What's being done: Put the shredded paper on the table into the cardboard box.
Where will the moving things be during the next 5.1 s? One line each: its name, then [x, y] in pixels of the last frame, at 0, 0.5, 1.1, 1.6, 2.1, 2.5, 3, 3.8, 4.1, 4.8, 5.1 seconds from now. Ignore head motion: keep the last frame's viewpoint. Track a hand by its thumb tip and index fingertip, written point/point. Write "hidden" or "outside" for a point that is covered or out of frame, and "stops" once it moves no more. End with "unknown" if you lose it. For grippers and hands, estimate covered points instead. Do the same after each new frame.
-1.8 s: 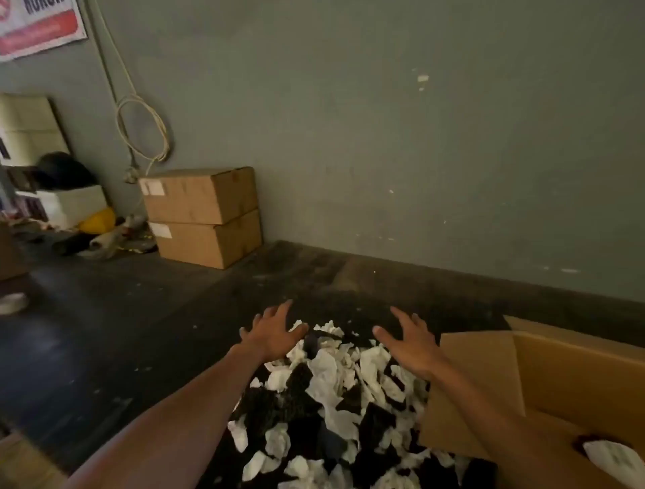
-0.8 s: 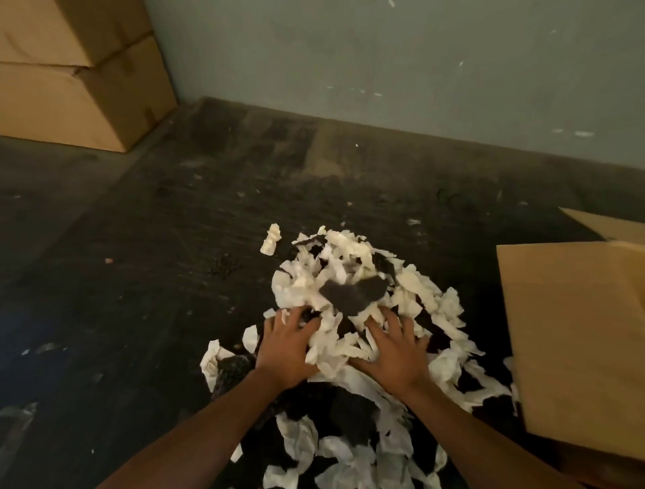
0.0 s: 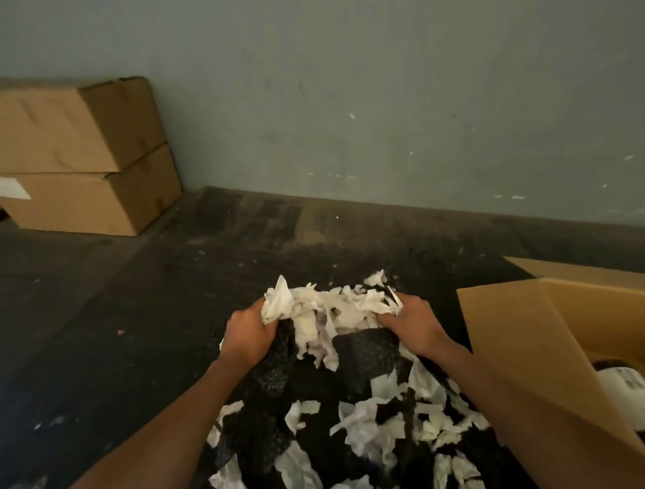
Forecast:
bunch of white and black shredded paper: [328, 313] [479, 229] outside [599, 366] [597, 378] [633, 389] [628, 391] [591, 382] [622, 403] [622, 389] [624, 371]
left hand: [274, 313]/[272, 305] [311, 214]/[307, 217] [627, 237]/[592, 243] outside/[615, 362] outside/[581, 342] outside/[611, 341] [618, 388]/[596, 360] [598, 416]/[563, 366] [600, 447]/[581, 380] outside/[620, 450] outside
right hand: [376, 314]/[373, 303] [510, 240]/[515, 246] outside outside outside outside outside outside/[626, 361] outside outside outside

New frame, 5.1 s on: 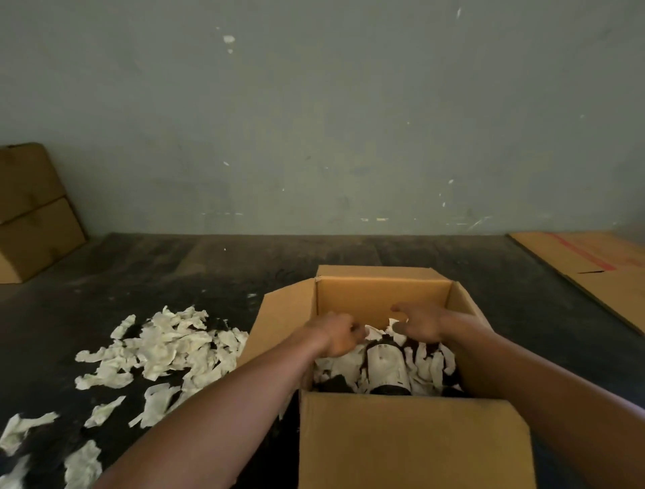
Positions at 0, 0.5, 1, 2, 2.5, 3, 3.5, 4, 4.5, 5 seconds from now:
bunch of white shredded paper: [176, 348] [176, 348] [176, 348] [176, 348] [140, 359] [152, 349] [125, 393] [148, 369] [159, 315] [162, 286]
left hand: [367, 326]/[359, 326] [142, 392]/[146, 353] outside [57, 399]/[36, 379] [89, 369]/[102, 358] [115, 369]/[148, 312] [84, 428]/[122, 384] [106, 391]/[110, 375] [62, 359]/[61, 347] [19, 347]/[19, 345]
right hand: [393, 324]/[391, 307] [207, 388]/[226, 345] outside/[192, 474] [246, 380]/[276, 374] [159, 360]/[162, 378] [150, 342]/[166, 314] [114, 424]/[137, 382] [151, 380]/[169, 362] [158, 321]/[170, 312] [159, 301]/[165, 299]

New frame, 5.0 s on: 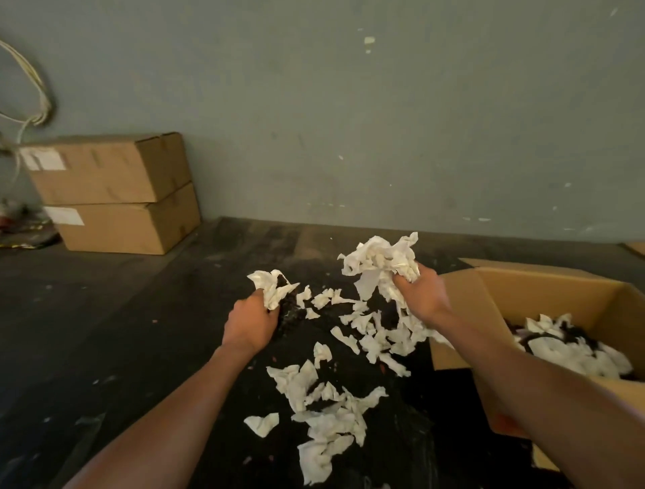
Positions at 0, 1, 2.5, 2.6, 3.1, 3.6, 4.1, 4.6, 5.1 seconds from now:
bunch of white shredded paper: [381, 262] [555, 301] [561, 347] [560, 350] [564, 351] [562, 351] [542, 336] stops
left hand: [278, 303]/[269, 302] [575, 334]/[544, 305] [570, 380]/[536, 339] [575, 384]/[536, 353] [554, 339]/[513, 322] [526, 332]/[522, 329] [515, 282]/[507, 262] [351, 426]/[321, 384] [333, 470]/[279, 403]
right hand: [396, 274]/[394, 273] [589, 316]/[570, 294] [612, 375]/[574, 343] [615, 394]/[581, 363] [611, 354]/[591, 339] [600, 333]/[592, 335] [525, 298]/[524, 276] [394, 405]/[390, 362] [366, 461]/[392, 390]

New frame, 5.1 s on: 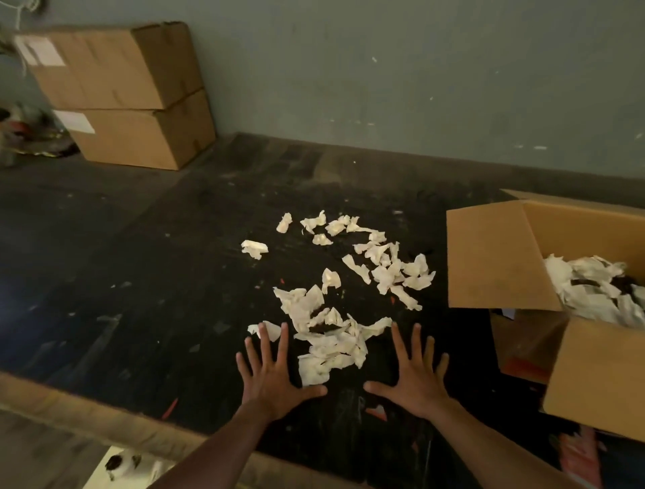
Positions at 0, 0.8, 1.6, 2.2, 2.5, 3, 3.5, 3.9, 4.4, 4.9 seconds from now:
bunch of white shredded paper: [322, 333] [322, 333] [322, 333] [322, 279] [311, 287] [306, 316] [308, 316] [308, 312] [312, 310] [301, 282]
left hand: [328, 387]/[280, 323] [273, 245]/[255, 226] [297, 209]/[283, 201] [316, 233]/[320, 238] [305, 249]/[306, 254] [273, 258]/[262, 240] [295, 261]/[306, 257] [283, 342]/[297, 279] [293, 319]/[296, 301] [282, 278]/[279, 284]
right hand: [362, 383]/[398, 322] [395, 248]/[417, 241] [384, 211]/[400, 213] [322, 244]/[319, 239] [327, 263]/[317, 261] [375, 288]/[390, 282] [347, 294]/[359, 282] [316, 337]/[335, 280] [320, 329]/[323, 303] [342, 293]/[349, 292]

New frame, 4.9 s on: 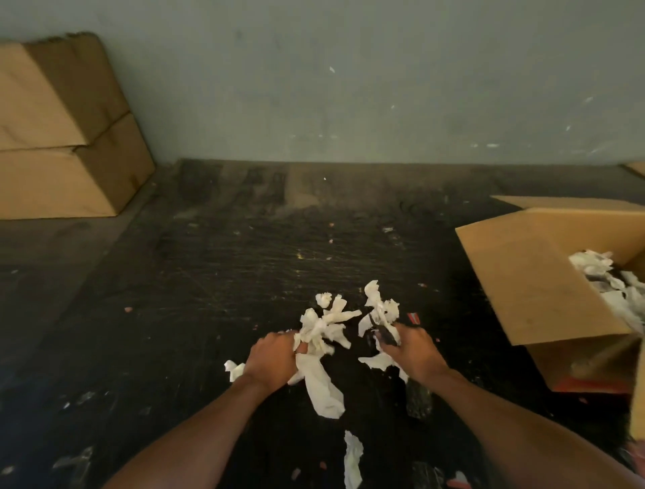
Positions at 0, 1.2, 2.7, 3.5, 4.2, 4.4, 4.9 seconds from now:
bunch of white shredded paper: [322, 338] [571, 238] [565, 297] [577, 300] [595, 276] stops
left hand: [306, 342]/[302, 349] [597, 224]/[575, 244] [637, 316]/[578, 277] [630, 327]/[579, 298] [580, 318]/[545, 273] [495, 430]/[448, 375] outside/[343, 487]
right hand: [376, 343]/[380, 339] outside [610, 288]/[590, 270] outside [607, 308]/[593, 262] [554, 421]/[538, 359] outside/[453, 441]

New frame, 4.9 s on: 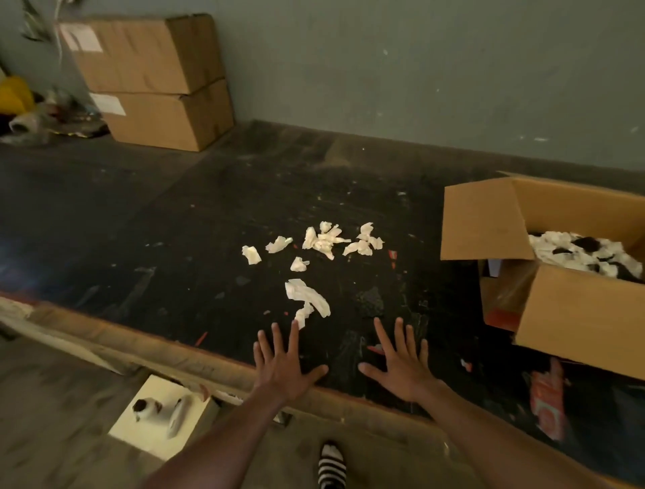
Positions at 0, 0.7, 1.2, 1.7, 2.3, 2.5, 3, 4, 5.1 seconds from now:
small wad of white paper scraps: [305, 297] [305, 297] [305, 297] [308, 282] [317, 245] [303, 225] [307, 233] [322, 256] [351, 178]
handful of white paper scraps: [348, 240] [348, 240] [348, 240] [320, 263] [359, 225] [374, 228] [331, 274] [336, 291] [500, 186]
left hand: [327, 364]/[290, 318] [306, 271]/[274, 236] [299, 271]/[295, 223] [309, 251]/[305, 254] [312, 223]/[310, 232] [303, 208]/[304, 213] [308, 217]/[308, 212] [322, 229]/[317, 234] [339, 154]/[332, 170]
right hand: [358, 365]/[376, 318] [332, 236]/[341, 217] [314, 253]/[307, 224] [315, 254]/[321, 254] [346, 209]/[338, 230] [361, 212]/[351, 230] [323, 262]/[325, 250] [321, 290]/[324, 277] [472, 162]/[466, 180]

